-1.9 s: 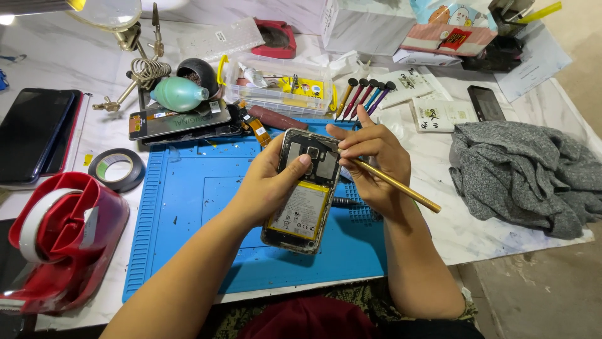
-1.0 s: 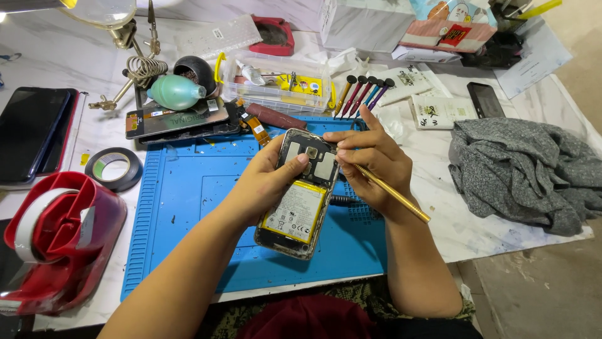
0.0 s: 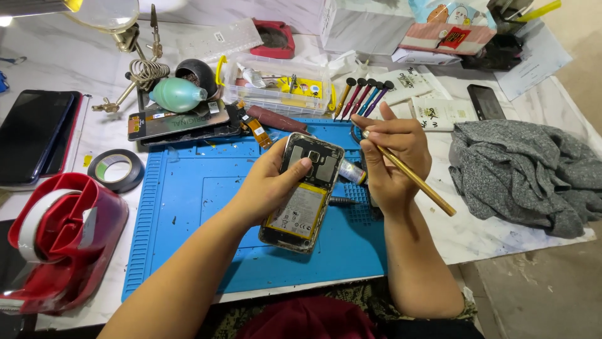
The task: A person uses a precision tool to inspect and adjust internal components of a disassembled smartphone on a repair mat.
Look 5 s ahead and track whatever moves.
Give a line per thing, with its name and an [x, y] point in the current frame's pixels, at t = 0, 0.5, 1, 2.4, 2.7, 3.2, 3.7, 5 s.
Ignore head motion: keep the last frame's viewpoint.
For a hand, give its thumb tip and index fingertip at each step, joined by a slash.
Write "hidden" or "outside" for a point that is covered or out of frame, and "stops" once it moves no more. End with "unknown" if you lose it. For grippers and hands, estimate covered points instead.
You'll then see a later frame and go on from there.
gold-handled precision knife: [406, 170] [406, 154] [393, 164] [395, 165] [383, 180] [399, 167] stops
left hand: [311, 159]/[313, 138] [307, 158]/[313, 144] [303, 153]/[309, 141] [302, 155]/[308, 142] [304, 156]/[309, 145] [303, 155]/[307, 148] [305, 156]/[309, 150] [296, 156]/[306, 141]
right hand: [365, 136]/[370, 138] [366, 137]/[362, 134] [348, 137]/[352, 139] [351, 140]/[354, 142] [340, 150]/[349, 148] [348, 148]/[354, 151] [350, 146]/[358, 153] [352, 145]/[360, 145]

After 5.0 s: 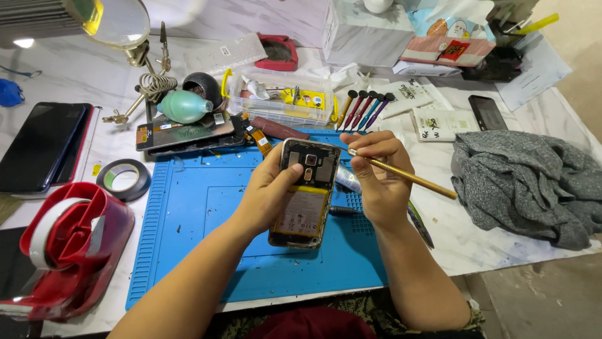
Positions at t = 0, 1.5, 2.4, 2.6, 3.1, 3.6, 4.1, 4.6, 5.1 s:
opened smartphone with exposed battery: [305, 193] [312, 198] [311, 183] [304, 178] [298, 183] [294, 180] [291, 183] stops
gold-handled precision knife: [402, 173] [356, 210] [375, 179] [382, 172] [384, 172] [352, 179] [342, 182] [341, 181] [337, 184]
left hand: [298, 165]/[309, 151] [315, 184]/[322, 152] [306, 169]/[317, 158] [298, 165]/[301, 156] [286, 154]/[297, 151] [275, 150]/[294, 146] [279, 153]/[297, 150] stops
right hand: [353, 155]/[361, 155] [313, 178]/[319, 187] [331, 160]/[344, 161] [345, 153]/[359, 154] [353, 154]/[365, 154] [318, 175]/[321, 170] [308, 173]/[316, 175] [308, 173]/[314, 172] [305, 175]/[311, 176]

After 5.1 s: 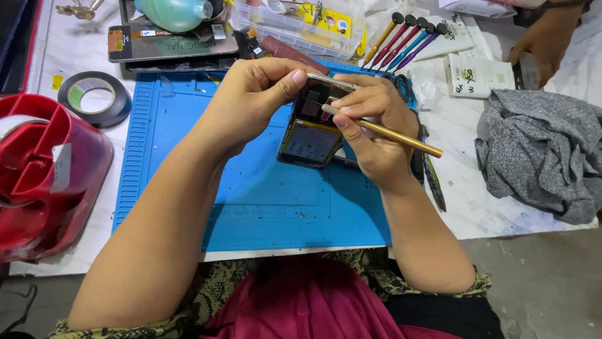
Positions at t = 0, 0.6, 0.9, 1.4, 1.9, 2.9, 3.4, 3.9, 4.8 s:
left hand: [308, 73]/[325, 82] [307, 73]/[321, 82] [308, 72]/[324, 81] [306, 70]/[323, 81] [305, 72]/[323, 74] [301, 67]/[319, 69] stops
right hand: [339, 114]/[347, 115] [339, 111]/[350, 115] [342, 109]/[351, 113] [336, 112]/[347, 116] [336, 112]/[346, 119] [326, 113]/[337, 121] [321, 119]/[332, 126] [325, 113]/[335, 122] [325, 118]/[337, 125]

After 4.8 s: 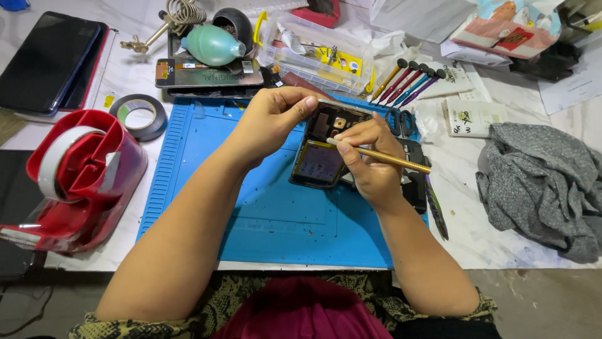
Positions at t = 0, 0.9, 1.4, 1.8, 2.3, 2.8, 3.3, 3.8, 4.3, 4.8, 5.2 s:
opened smartphone with exposed battery: [328, 144] [323, 147] [326, 145] [331, 144] [338, 149] [333, 158] [339, 155] [333, 156] [332, 149] [333, 147] [329, 145]
gold-handled precision knife: [378, 155] [387, 145] [384, 141] [387, 137] [394, 135] [396, 146] [411, 141] [403, 147] [394, 153] [390, 155] [379, 150]
left hand: [317, 98]/[332, 100] [316, 105]/[322, 87] [331, 124]/[320, 121] [320, 115]/[309, 114] [314, 100]/[310, 105] [314, 103]/[309, 109] [330, 126]/[331, 122] [330, 123]/[322, 136] [317, 111]/[332, 112] [316, 108]/[332, 116] [308, 104]/[322, 108]
right hand: [337, 142]/[347, 149] [349, 131]/[359, 136] [343, 129]/[355, 132] [351, 124]/[359, 129] [358, 124]/[362, 129] [361, 135]/[369, 135] [385, 123]/[391, 128] [373, 130]/[382, 129] [351, 139]/[360, 139] [352, 135]/[357, 145] [342, 136]/[348, 143]

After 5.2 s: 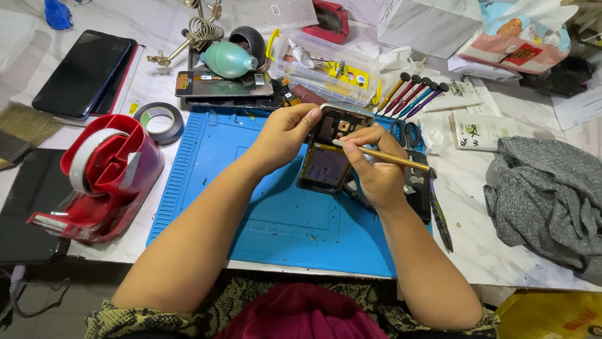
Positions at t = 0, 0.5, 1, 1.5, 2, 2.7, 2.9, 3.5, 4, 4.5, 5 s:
gold-handled precision knife: [380, 154] [377, 153] [376, 155] [386, 148] [378, 152] [377, 152] [378, 152] [384, 149] [392, 139] [387, 137] [392, 140]
left hand: [314, 111]/[328, 115] [312, 110]/[324, 114] [310, 112]/[323, 117] [310, 110]/[323, 115] [313, 110]/[327, 112] [312, 111]/[324, 114] [313, 112]/[325, 116] [317, 115]/[316, 104] [318, 141]/[303, 139] [317, 141]/[308, 135] [308, 117]/[306, 117]
right hand: [344, 141]/[351, 147] [338, 143]/[345, 147] [341, 147]/[350, 152] [348, 139]/[355, 143] [340, 141]/[348, 145] [338, 142]/[345, 147] [341, 142]/[347, 148] [345, 139]/[352, 145] [367, 127]/[370, 131] [362, 127]/[366, 130] [366, 128]/[371, 134]

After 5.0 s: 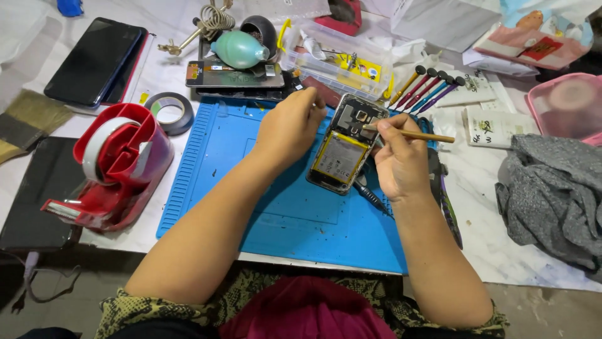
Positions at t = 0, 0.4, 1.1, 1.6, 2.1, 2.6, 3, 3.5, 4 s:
gold-handled precision knife: [408, 134] [406, 138] [403, 142] [398, 149] [395, 149] [394, 151] [390, 159] [389, 153] [387, 158]
left hand: [321, 109]/[320, 109] [332, 103]/[345, 103] [338, 101]/[349, 103] [335, 98]/[346, 101] [335, 99]/[346, 101] [334, 102]/[346, 103] [332, 101]/[344, 101] [330, 98]/[339, 100] [332, 100]/[336, 106]
right hand: [382, 121]/[386, 127] [370, 126]/[376, 131] [364, 128]/[368, 131] [360, 131]/[365, 137] [359, 133]/[364, 139] [355, 136]/[361, 145] [349, 139]/[357, 150] [352, 139]/[358, 146] [362, 133]/[357, 140]

